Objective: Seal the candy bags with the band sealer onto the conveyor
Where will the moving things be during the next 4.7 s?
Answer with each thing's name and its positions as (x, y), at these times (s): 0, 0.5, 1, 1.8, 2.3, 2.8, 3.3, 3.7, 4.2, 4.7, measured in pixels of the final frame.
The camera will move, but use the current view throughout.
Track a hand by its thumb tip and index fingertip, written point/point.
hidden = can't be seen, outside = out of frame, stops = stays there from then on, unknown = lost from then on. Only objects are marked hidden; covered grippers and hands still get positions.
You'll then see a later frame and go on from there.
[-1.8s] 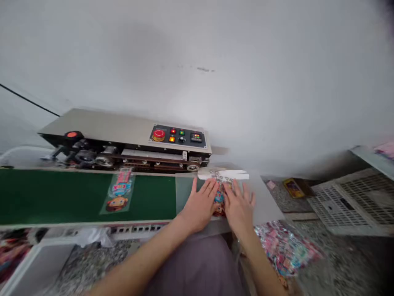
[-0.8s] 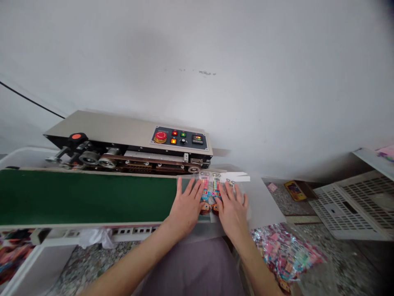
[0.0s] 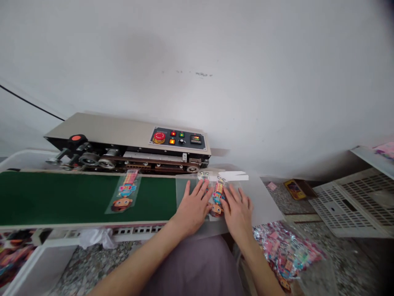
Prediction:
clear candy bag with blue doll card: (204, 197) (203, 196) (200, 197) (108, 193) hidden hidden hidden hidden hidden hidden
clear candy bag with blue doll card: (217, 198) (215, 203) (216, 199) (210, 196) (194, 194) (156, 205) hidden hidden hidden hidden
left hand: (213, 204)/(215, 188) (213, 205)/(212, 187) (209, 203)/(210, 187) (216, 209)/(217, 192) (195, 204)/(199, 190) (228, 264)/(239, 246) (260, 244)/(266, 230) (259, 230)/(268, 219) (263, 232)/(265, 227) (263, 238)/(262, 234)
right hand: (225, 198)/(224, 188) (210, 177)/(203, 176) (217, 195)/(217, 184) (221, 183)/(213, 174) (244, 228)/(239, 217) outside (267, 262)/(263, 241) (262, 248)/(258, 234) (275, 250)/(276, 243) (273, 244)/(274, 234)

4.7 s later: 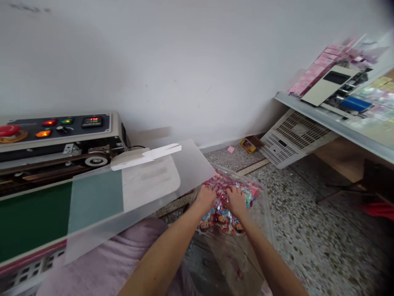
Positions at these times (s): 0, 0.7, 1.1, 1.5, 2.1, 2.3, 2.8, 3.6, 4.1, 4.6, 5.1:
clear candy bag with blue doll card: hidden hidden hidden hidden hidden (124, 204) (128, 183) (118, 187) (115, 189) (119, 185) (100, 193)
clear candy bag with blue doll card: hidden hidden hidden hidden hidden hidden hidden hidden (40, 183) (107, 214) (109, 222)
clear candy bag with blue doll card: hidden hidden hidden hidden hidden (195, 180) (184, 171) (176, 173) stops
left hand: (213, 201)/(213, 197) (218, 207)/(216, 201) (220, 204)/(218, 198) (219, 196)/(218, 193) (172, 182)/(180, 179) (127, 176)/(133, 169) (126, 161)/(133, 150) (119, 187)/(120, 175) (109, 175)/(120, 179) (116, 179)/(112, 177) (119, 200)/(125, 178)
right hand: (226, 201)/(226, 192) (229, 211)/(221, 202) (231, 203)/(223, 200) (233, 191)/(229, 190) (217, 180)/(215, 185) (181, 164)/(174, 166) (163, 160)/(155, 152) (120, 162)/(120, 154) (128, 141)/(146, 142) (126, 177)/(133, 177) (135, 181)/(130, 186)

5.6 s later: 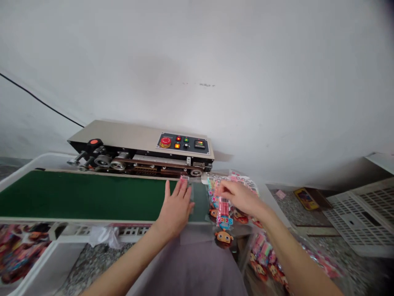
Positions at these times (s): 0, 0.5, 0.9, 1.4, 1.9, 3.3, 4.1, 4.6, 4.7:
clear candy bag with blue doll card: (183, 197) (123, 192) (123, 192) hidden hidden hidden hidden hidden hidden
clear candy bag with blue doll card: (214, 200) (212, 195) (211, 195) (207, 199) (163, 194) hidden hidden hidden hidden
clear candy bag with blue doll card: (224, 221) (231, 227) (232, 235) (229, 233) (208, 201) (100, 189) hidden hidden hidden
clear candy bag with blue doll card: hidden hidden hidden hidden (225, 206) (212, 206) (205, 223) (210, 214) (208, 203)
left hand: (196, 201)/(196, 189) (209, 201)/(212, 187) (205, 200)/(208, 187) (208, 203)/(212, 188) (202, 201)/(207, 187) (216, 219)/(220, 201) (209, 201)/(212, 204) (210, 189)/(212, 193) (205, 184)/(210, 182)
right hand: (224, 194)/(223, 196) (230, 196)/(227, 200) (228, 201)/(221, 205) (228, 201)/(223, 205) (213, 177)/(210, 178) (210, 185)/(208, 185) (217, 200)/(217, 202) (220, 188)/(220, 192) (218, 180)/(217, 184)

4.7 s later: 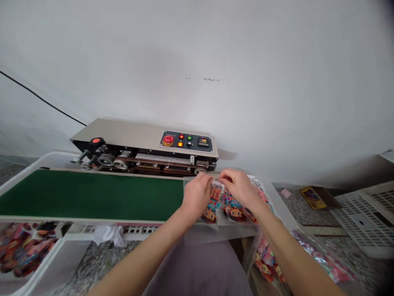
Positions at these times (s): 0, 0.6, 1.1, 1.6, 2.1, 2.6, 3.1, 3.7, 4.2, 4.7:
clear candy bag with blue doll card: (212, 204) (207, 198) (158, 192) (158, 192) (158, 192) hidden hidden hidden hidden hidden
clear candy bag with blue doll card: hidden (229, 199) (218, 199) (216, 198) (201, 197) (143, 193) (143, 193) hidden hidden hidden
clear candy bag with blue doll card: hidden hidden hidden (228, 204) (226, 205) (229, 204) (217, 204) (214, 208) (217, 213) (226, 218)
left hand: (208, 184)/(213, 182) (211, 205)/(213, 190) (210, 203)/(213, 192) (213, 206)/(216, 193) (203, 202)/(206, 188) (230, 212)/(229, 194) (214, 209)/(216, 192) (211, 204)/(208, 188) (212, 202)/(208, 184) (224, 198)/(224, 201)
right hand: (222, 180)/(220, 184) (236, 193)/(234, 185) (220, 188)/(219, 181) (231, 190)/(226, 184) (224, 194)/(220, 185) (237, 198)/(236, 190) (219, 180)/(217, 182) (214, 182)/(212, 184) (213, 184)/(212, 188) unknown

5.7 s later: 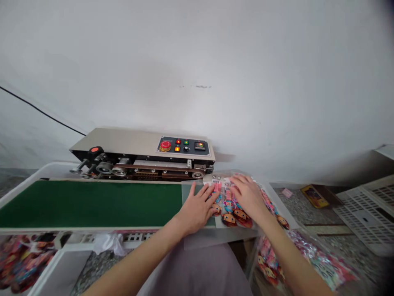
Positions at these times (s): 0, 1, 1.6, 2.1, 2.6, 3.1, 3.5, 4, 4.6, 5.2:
clear candy bag with blue doll card: (215, 199) (148, 197) (148, 197) hidden hidden hidden hidden hidden hidden hidden
clear candy bag with blue doll card: (228, 205) (216, 201) (208, 221) (212, 234) (213, 200) (203, 200) (161, 198) (161, 198) (161, 198) hidden
clear candy bag with blue doll card: hidden hidden hidden hidden (229, 209) (220, 206) (217, 202) (215, 204) (214, 203) (177, 197)
clear candy bag with red-haired doll card: hidden hidden hidden hidden hidden hidden hidden hidden (229, 200) (212, 200)
left hand: (218, 209)/(221, 193) (222, 214)/(221, 197) (210, 197)/(208, 203) (211, 209)/(214, 214) (215, 207)/(220, 192) (206, 206)/(209, 191) (211, 213)/(214, 198) (216, 216)/(218, 198) (215, 212)/(220, 197) (198, 201)/(200, 187)
right hand: (232, 187)/(227, 179) (222, 183)/(219, 181) (214, 201)/(212, 201) (220, 215)/(219, 215) (223, 177)/(217, 175) (224, 208)/(225, 194) (218, 201)/(217, 189) (217, 187)/(211, 184) (232, 207)/(228, 194) (221, 201)/(219, 187)

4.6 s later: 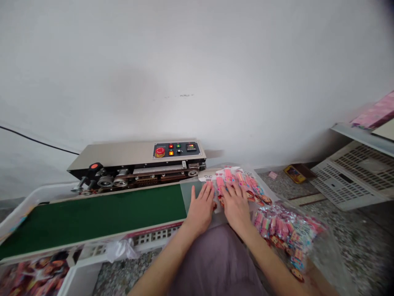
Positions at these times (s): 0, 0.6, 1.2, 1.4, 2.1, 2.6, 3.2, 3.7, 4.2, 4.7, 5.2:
clear candy bag with blue doll card: (209, 194) (178, 196) (106, 209) (106, 209) hidden hidden hidden hidden hidden hidden hidden
clear candy bag with red-haired doll card: (221, 190) (208, 192) (184, 196) (163, 198) (163, 198) hidden hidden hidden hidden hidden hidden
clear candy bag with red-haired doll card: hidden hidden (205, 194) (205, 195) (168, 198) (111, 209) (111, 209) hidden hidden hidden hidden
clear candy bag with red-haired doll card: hidden hidden hidden hidden (234, 192) (220, 194) (189, 195) (140, 205) (140, 205) hidden hidden
clear candy bag with red-haired doll card: hidden hidden hidden hidden hidden (234, 187) (223, 191) (216, 194) (205, 192) (157, 200) (157, 200)
clear candy bag with red-haired doll card: hidden hidden hidden hidden hidden hidden hidden (225, 192) (221, 192) (212, 193) (177, 198)
clear candy bag with red-haired doll card: hidden hidden hidden hidden hidden hidden hidden (233, 191) (231, 191) (224, 191) (212, 194)
clear candy bag with red-haired doll card: hidden hidden hidden hidden hidden hidden (242, 191) (242, 192) (243, 190) (238, 190) (225, 192)
left hand: (212, 202)/(214, 189) (196, 196)/(196, 184) (188, 197)/(188, 186) (200, 198)/(200, 188) (190, 200)/(191, 189) (223, 201)/(220, 188) (195, 199)/(197, 188) (209, 197)/(214, 187) (210, 201)/(211, 189) (217, 195)/(217, 184) (207, 195)/(208, 184)
right hand: (225, 195)/(220, 185) (215, 192)/(212, 181) (206, 194)/(205, 182) (228, 185)/(227, 176) (234, 188)/(230, 180) (232, 185)/(227, 177) (218, 188)/(218, 179) (217, 190)/(217, 181) (224, 196)/(223, 186) (225, 193)/(222, 183) (216, 189)/(216, 180)

